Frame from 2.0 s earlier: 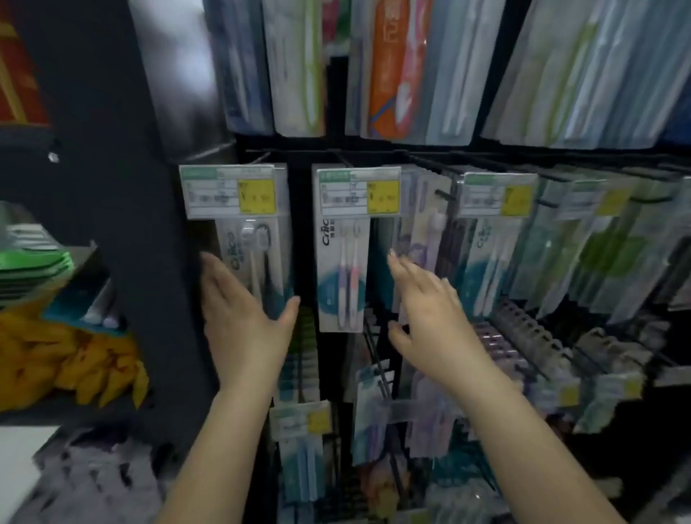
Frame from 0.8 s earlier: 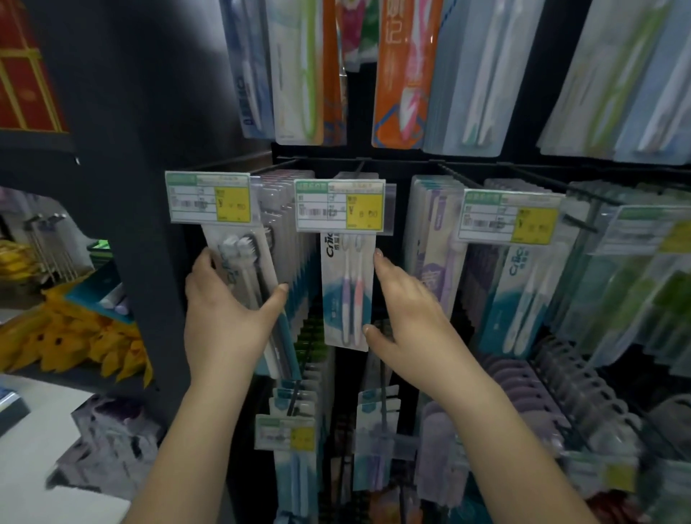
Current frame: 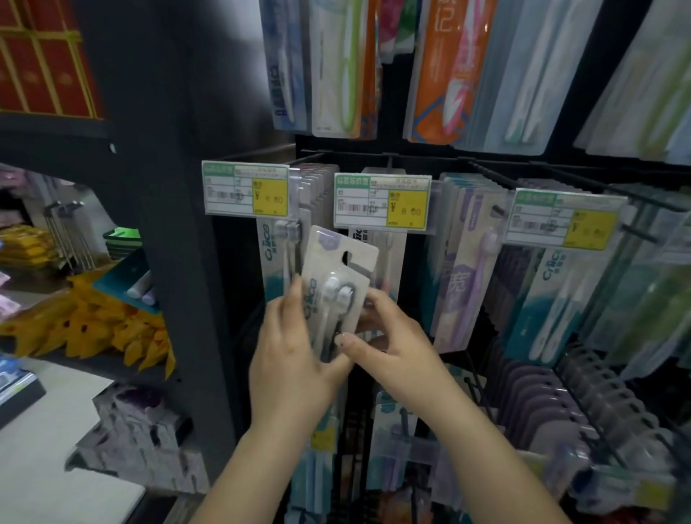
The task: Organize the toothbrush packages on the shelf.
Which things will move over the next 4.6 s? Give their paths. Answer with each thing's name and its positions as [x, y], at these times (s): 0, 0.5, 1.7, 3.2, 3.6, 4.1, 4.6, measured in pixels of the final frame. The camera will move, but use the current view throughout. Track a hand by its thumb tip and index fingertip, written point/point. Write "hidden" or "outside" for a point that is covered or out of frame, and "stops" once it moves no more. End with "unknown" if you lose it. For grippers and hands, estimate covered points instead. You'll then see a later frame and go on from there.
Cnice twin pack with white and grey toothbrushes: [329, 313] [371, 324] [376, 338] hidden hidden hidden hidden
Cnice twin pack with white and grey toothbrushes: [281, 254] [281, 254] [266, 283] [424, 338] [439, 341] [447, 333] [454, 330]
Cnice twin pack with purple and pink toothbrushes: [387, 254] [387, 254] [387, 254] [387, 254] [387, 254] [387, 254] [367, 271]
left hand: [352, 343]/[300, 273] [304, 296]/[261, 258] [305, 312]/[241, 265] [455, 401]/[401, 311] [430, 368]/[406, 296] [397, 294]/[320, 250] [389, 295]/[328, 247]
right hand: [330, 332]/[336, 286] [370, 310]/[363, 299] [373, 319]/[372, 324] [447, 347]/[432, 327] [428, 330]/[429, 312] [443, 319]/[445, 320] [450, 320]/[453, 323]

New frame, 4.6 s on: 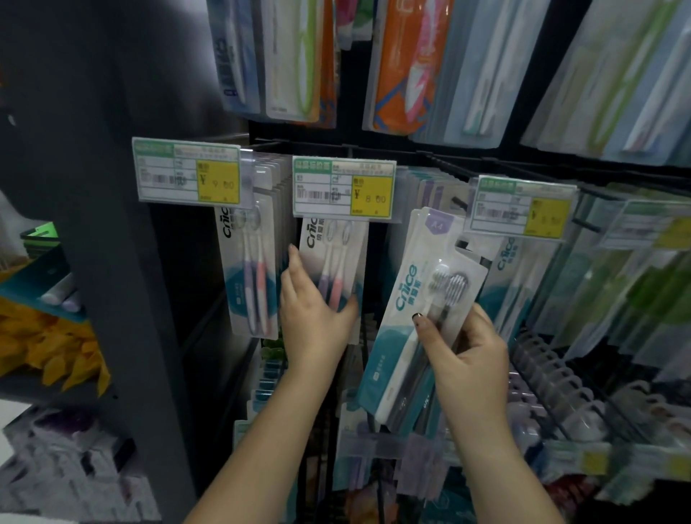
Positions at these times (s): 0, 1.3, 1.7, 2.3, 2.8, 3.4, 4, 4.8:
Cnice twin pack with white and grey toothbrushes: hidden hidden hidden hidden hidden hidden [418, 296] [405, 315]
Cnice twin pack with white and grey toothbrushes: [423, 322] [402, 310] [401, 309] [399, 307] [395, 304] [384, 300] [366, 303] [317, 304]
Cnice twin pack with purple and pink toothbrushes: [330, 265] [264, 300] [246, 301] [241, 283] [248, 272] [236, 266] stops
left hand: [353, 290]/[288, 242] [311, 331]/[215, 283] [293, 321]/[199, 281] [283, 292]/[191, 261] [290, 296]/[207, 249] [405, 375]/[346, 295] [388, 372]/[331, 298] [352, 358]/[283, 299]
right hand: [415, 312]/[419, 315] [394, 300]/[395, 304] [392, 305]/[395, 309] [389, 302]/[390, 305] [389, 302]/[390, 311] [376, 296]/[380, 297] [411, 285]/[395, 288] [420, 305]/[393, 292]

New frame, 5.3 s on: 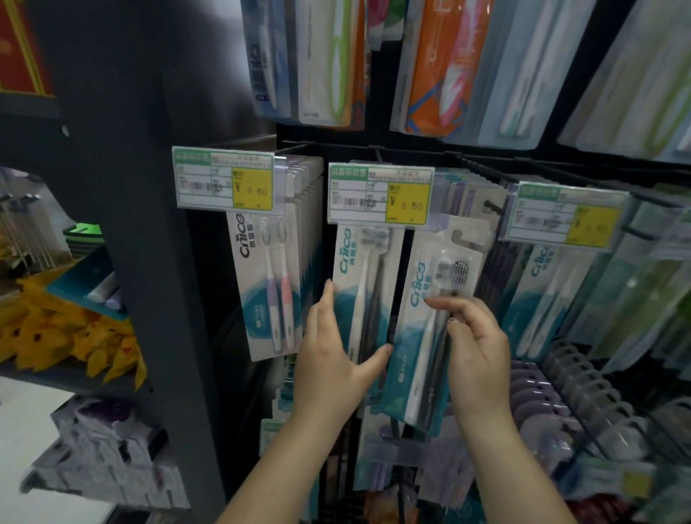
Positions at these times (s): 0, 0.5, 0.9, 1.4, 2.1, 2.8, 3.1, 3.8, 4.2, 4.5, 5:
Cnice twin pack with white and grey toothbrushes: [436, 326] [441, 329] [432, 338] [383, 335] [375, 308] [360, 282] stops
Cnice twin pack with white and grey toothbrushes: [362, 286] [364, 284] [360, 278] [355, 229] hidden hidden hidden hidden hidden hidden hidden
Cnice twin pack with white toothbrushes: [542, 292] [542, 292] [542, 292] [542, 292] [542, 292] [542, 292] [542, 292] [542, 292] [548, 279] [559, 288] [591, 316]
left hand: [393, 342]/[330, 274] [385, 347]/[324, 283] [352, 324]/[352, 301] [343, 317]/[339, 299] [357, 313]/[359, 286] [350, 309]/[328, 264] [411, 335]/[414, 291] [517, 327]/[507, 290] [520, 291]/[517, 283] [539, 283]/[534, 290] [567, 304]/[572, 317]
right hand: [451, 316]/[424, 300] [461, 321]/[433, 320] [452, 327]/[429, 337] [399, 320]/[378, 331] [386, 274]/[371, 274] [420, 297]/[401, 293] [466, 314]/[451, 300] [572, 306]/[582, 282] [560, 290]/[569, 267] [585, 281]/[589, 272] [610, 297]/[613, 288]

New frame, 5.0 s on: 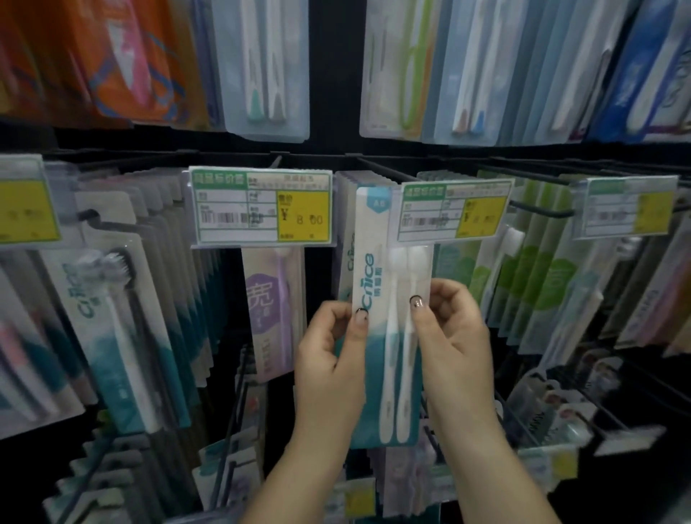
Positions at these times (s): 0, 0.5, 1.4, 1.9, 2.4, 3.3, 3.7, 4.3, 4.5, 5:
Cnice twin pack with white toothbrushes: [391, 319] [398, 332] [407, 346] [408, 346] [419, 356] [331, 345] [319, 348] [307, 358] [304, 363] [311, 364]
Cnice twin pack with white toothbrushes: hidden hidden [354, 260] [354, 260] [354, 260] [375, 265] [377, 288] [422, 337] [426, 346] [450, 365]
left hand: [365, 309]/[374, 323] [372, 318]/[375, 333] [379, 335]/[387, 337] [381, 338]/[388, 333] [399, 348]/[400, 342] [304, 345]/[314, 348] [289, 350]/[300, 351] [272, 357]/[284, 365] [274, 361]/[287, 367] [279, 359]/[292, 369]
right hand: [411, 294]/[410, 284] [414, 302]/[416, 293] [425, 315]/[427, 307] [427, 313]/[427, 304] [446, 318]/[438, 320] [371, 282]/[381, 265] [384, 287]/[381, 285] [430, 319]/[419, 308] [435, 327]/[429, 319] [465, 348]/[450, 328]

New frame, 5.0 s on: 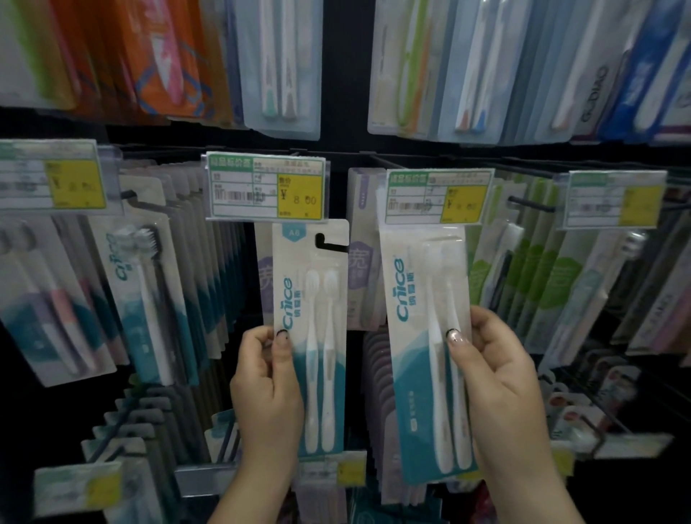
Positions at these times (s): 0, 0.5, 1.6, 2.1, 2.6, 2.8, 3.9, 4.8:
Cnice twin pack with white toothbrushes: [309, 337] [314, 344] [240, 353] [239, 349] [237, 345] [232, 346] [209, 364] [236, 356]
Cnice twin pack with white toothbrushes: [430, 340] [415, 341] [271, 317] [274, 312] [272, 312] [267, 308] [258, 345] [279, 319]
lilac pack with single purple toothbrush: [265, 276] [265, 276] [265, 276] [272, 268] [295, 290] [302, 300] [383, 340] [417, 311]
left hand: [281, 330]/[292, 341] [280, 331]/[299, 353] [198, 341]/[217, 342] [195, 337]/[220, 343] [194, 332]/[221, 339] [189, 334]/[214, 339] [163, 358]/[193, 355] [195, 351]/[222, 357]
right hand: [449, 328]/[436, 309] [424, 341]/[420, 331] [307, 281]/[311, 262] [286, 287]/[290, 293] [329, 281]/[320, 295] [340, 288]/[329, 300] [420, 317]/[401, 331] [438, 288]/[426, 304]

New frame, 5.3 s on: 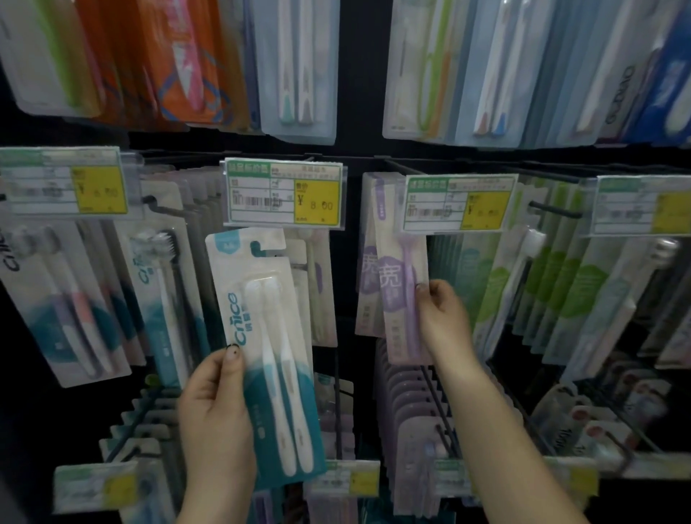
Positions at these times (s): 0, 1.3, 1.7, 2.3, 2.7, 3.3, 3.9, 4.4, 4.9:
Cnice twin pack with white toothbrushes: [268, 357] [226, 358] [236, 340] [261, 338] [261, 344] [262, 341] [271, 339] [278, 304] [281, 303]
Cnice twin pack with white toothbrushes: [304, 319] [264, 323] [276, 318] hidden hidden hidden hidden hidden [317, 308]
lilac pack with single purple toothbrush: [404, 276] [375, 262] [375, 262] [375, 262] [375, 262] [375, 262] [375, 262] hidden hidden
lilac pack with single pale green toothbrush: [318, 276] [316, 305] [338, 336] [410, 338] [418, 341] [393, 283] [410, 284] [388, 271] [388, 271]
left hand: [229, 344]/[255, 349] [184, 350]/[213, 357] [195, 328]/[224, 344] [219, 326]/[247, 337] [221, 330]/[248, 341] [224, 329]/[250, 341] [233, 322]/[259, 334] [244, 295]/[252, 297] [248, 280]/[260, 283]
right hand: [419, 281]/[413, 295] [346, 296]/[335, 303] [381, 313]/[367, 327] [440, 329]/[427, 343] [442, 329]/[429, 344] [420, 279]/[414, 287] [440, 294]/[426, 305] [402, 312]/[394, 302] [307, 295]/[299, 289]

